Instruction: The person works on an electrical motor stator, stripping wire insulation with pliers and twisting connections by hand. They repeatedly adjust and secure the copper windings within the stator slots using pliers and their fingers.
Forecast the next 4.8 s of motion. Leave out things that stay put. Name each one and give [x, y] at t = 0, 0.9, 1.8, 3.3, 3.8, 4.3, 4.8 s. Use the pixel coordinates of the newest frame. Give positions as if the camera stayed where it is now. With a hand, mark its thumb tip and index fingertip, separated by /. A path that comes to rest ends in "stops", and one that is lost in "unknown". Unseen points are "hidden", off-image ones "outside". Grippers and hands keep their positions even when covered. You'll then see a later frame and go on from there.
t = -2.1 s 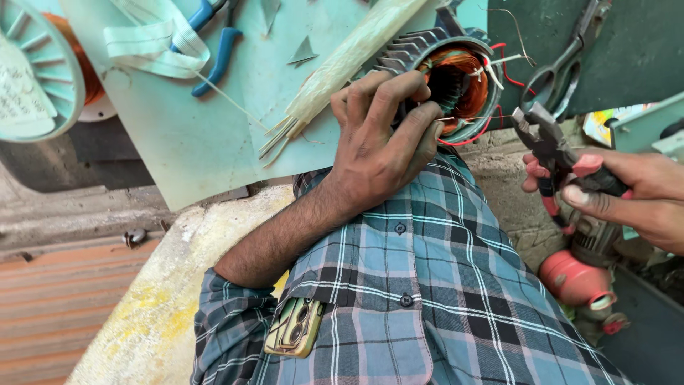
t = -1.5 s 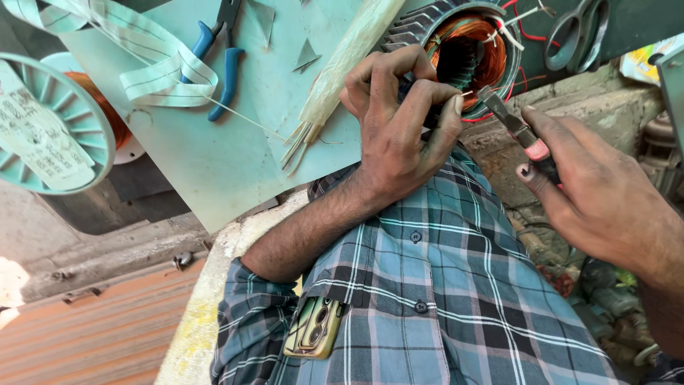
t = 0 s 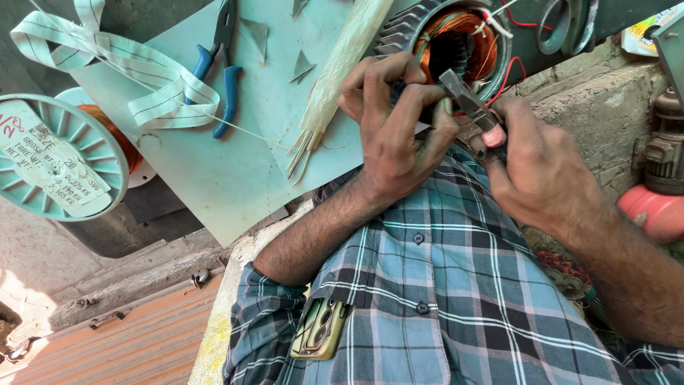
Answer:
red and black handled pliers: [479, 115] [558, 64] [545, 88] [551, 80] [587, 56] [563, 68] [586, 53]
left hand: [445, 103]/[439, 94] [465, 85]/[466, 77] [437, 113]/[439, 101] [479, 96]/[478, 83] [469, 97]/[473, 87] [474, 94]/[477, 84] [472, 100]/[475, 88]
right hand: [495, 147]/[499, 112] [596, 58]/[554, 11] [552, 111]/[562, 56] [585, 105]/[572, 72] [614, 63]/outside [589, 62]/[579, 1] [581, 87]/[559, 44]

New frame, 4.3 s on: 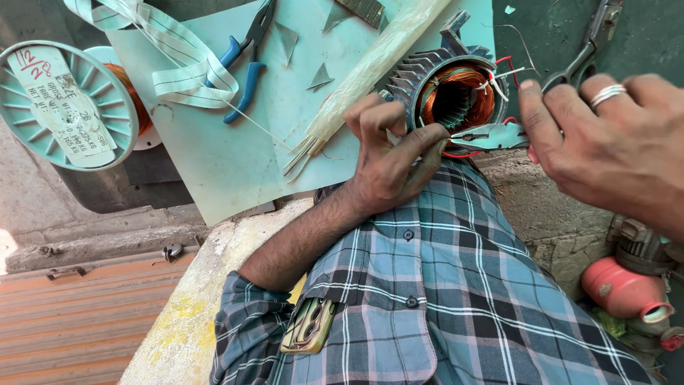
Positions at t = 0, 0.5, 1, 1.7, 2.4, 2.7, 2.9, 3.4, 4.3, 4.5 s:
red and black handled pliers: [511, 136] [533, 128] [512, 140] [673, 59] [558, 24] [579, 9] stops
black lead wire: hidden hidden hidden [440, 175] [440, 175] [440, 175] [440, 175] [472, 185] [553, 136] [567, 139]
left hand: [441, 141]/[442, 132] [438, 145]/[440, 136] [439, 143]/[440, 137] [398, 191]/[404, 166] [404, 291]/[417, 277] [415, 284]/[431, 273] [411, 281]/[432, 271] [441, 187]/[489, 174] [454, 118]/[457, 108] [453, 120]/[455, 109]
right hand: [538, 135]/[535, 84] [531, 154]/[519, 114] [541, 134]/[548, 97] [635, 75]/[641, 44] [555, 31]/[576, 13] [502, 161]/[508, 159] [428, 199]/[423, 181] [451, 189]/[443, 171] [513, 126]/[518, 116] [518, 128]/[522, 116]

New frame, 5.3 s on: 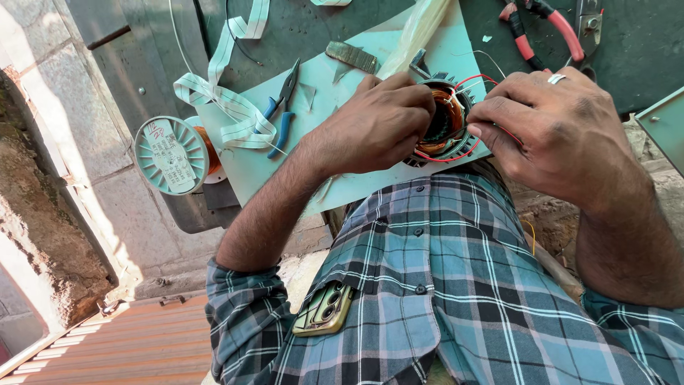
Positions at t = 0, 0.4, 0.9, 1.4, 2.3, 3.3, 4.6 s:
black lead wire: [462, 130] [458, 139] [453, 138] [450, 137] [467, 97] [463, 87] [471, 84]
red lead wire: [481, 76] [481, 76] [481, 76] [481, 76] [481, 76] hidden [471, 86]
left hand: [416, 136]/[410, 138] [414, 138]/[417, 128] [415, 148]/[419, 139] [413, 144]/[434, 140] [416, 173]/[422, 165] [428, 175]/[452, 164] [426, 174]/[433, 168]
right hand: [478, 134]/[480, 122] [461, 153]/[470, 137] [462, 150]/[470, 137] [464, 154]/[462, 136] [471, 111]/[474, 88] [467, 83]/[470, 67] [484, 88]/[481, 77]

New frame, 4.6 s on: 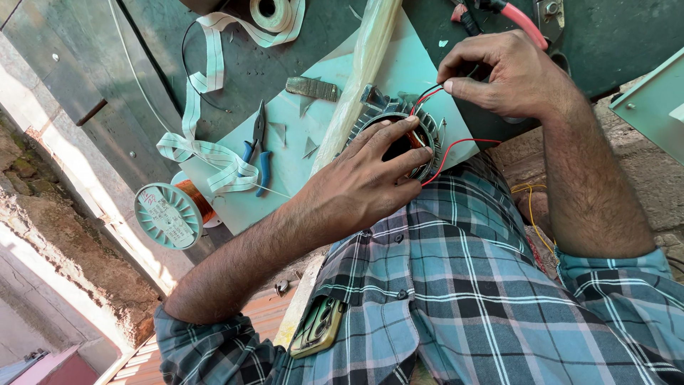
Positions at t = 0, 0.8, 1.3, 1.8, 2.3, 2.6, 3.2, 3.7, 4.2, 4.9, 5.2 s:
black lead wire: [432, 89] [440, 70] [440, 70] [440, 70] [433, 78] [429, 83] [422, 92] [431, 85] [431, 97] stops
red lead wire: [454, 143] [457, 145] [438, 149] [432, 141] [425, 138] [415, 133] [426, 111] [433, 105] [420, 116] [437, 109] [437, 109]
red lead wire: [427, 96] [446, 92] [446, 92] [446, 92] [441, 97] [438, 99] [433, 103] [453, 97] [454, 96] [439, 98] [440, 97]
left hand: [401, 193]/[406, 187] [402, 191]/[412, 180] [401, 193]/[416, 187] [406, 194]/[410, 187] [404, 198]/[410, 190] [405, 198]/[415, 186] [405, 202]/[406, 193] [403, 207]/[406, 196] [417, 196]/[422, 193] [401, 205]/[403, 198] [396, 205]/[403, 199]
right hand: [448, 87]/[443, 76] [465, 146]/[472, 126] [452, 145]/[461, 128] [439, 138]/[448, 120] [431, 121]/[427, 107] [425, 118]/[414, 107] [449, 92]/[440, 82] [451, 90]/[431, 71] [455, 99]/[442, 82] [462, 98]/[459, 81] [468, 98]/[456, 84]

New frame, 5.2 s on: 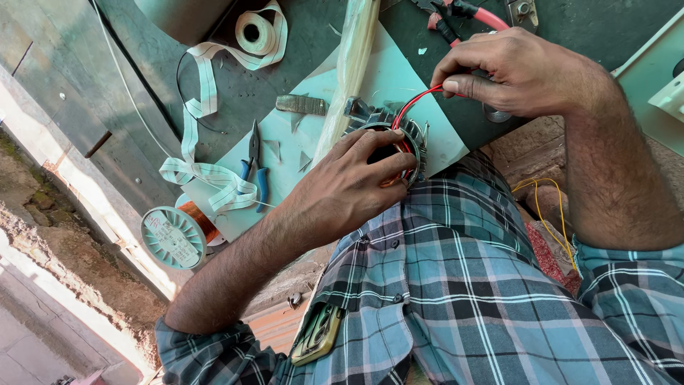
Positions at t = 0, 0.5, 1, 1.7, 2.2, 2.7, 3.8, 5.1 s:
red and black handled pliers: [451, 13] [451, 13] [451, 13] [451, 13] [451, 13] [451, 13] [518, 54] [450, 97]
black lead wire: [421, 94] [421, 93] [419, 91] [422, 86] [426, 86] [435, 83] [445, 59] [462, 43]
red lead wire: [415, 99] [415, 98] [413, 98] [419, 77] [408, 34] stops
red lead wire: [425, 93] [425, 92] [424, 93] [421, 95] [411, 94] [444, 104] stops
left hand: [389, 199]/[394, 193] [389, 199]/[394, 192] [387, 197]/[395, 190] [390, 198]/[397, 188] [379, 181]/[403, 181] [431, 91]/[425, 78] [416, 77]/[406, 77] [425, 75]/[409, 77]
right hand: [451, 91]/[440, 80] [447, 95]/[438, 81] [435, 91]/[436, 79] [437, 86]/[440, 65] [447, 93]/[454, 84] [434, 95]/[449, 76] [523, 69]/[549, 24] [438, 124]/[447, 101]

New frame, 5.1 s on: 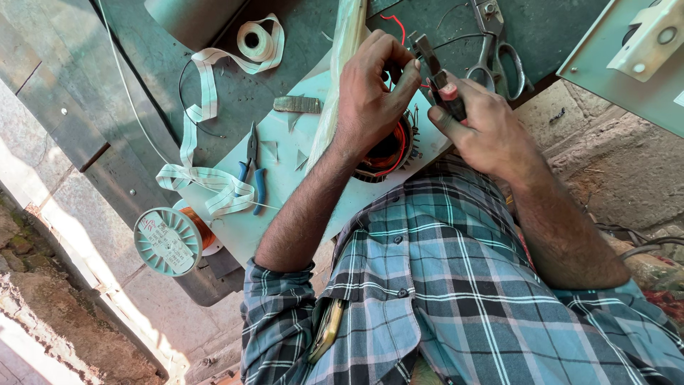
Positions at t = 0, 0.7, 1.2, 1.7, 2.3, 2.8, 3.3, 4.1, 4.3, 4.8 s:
red and black handled pliers: [441, 81] [444, 80] [444, 71] [444, 71] [455, 57] outside [437, 35] [402, 53] stops
black lead wire: [449, 41] [456, 35] [461, 31] [447, 39] [430, 48] [438, 66] stops
left hand: [417, 65]/[403, 68] [420, 65]/[411, 63] [425, 60]/[411, 58] [422, 62]/[411, 56] [416, 62]/[414, 57] [415, 61]/[411, 16] [304, 179]/[292, 165] [212, 148]/[208, 131] [225, 131]/[227, 114] [180, 184]/[181, 180]
right hand: [431, 112]/[437, 93] [436, 107]/[451, 69] [437, 99]/[447, 78] [443, 86]/[454, 66] [450, 82]/[452, 74] [484, 14]/outside [463, 47]/[467, 0] [463, 46]/[462, 1] [507, 56]/[518, 12] [510, 33]/outside

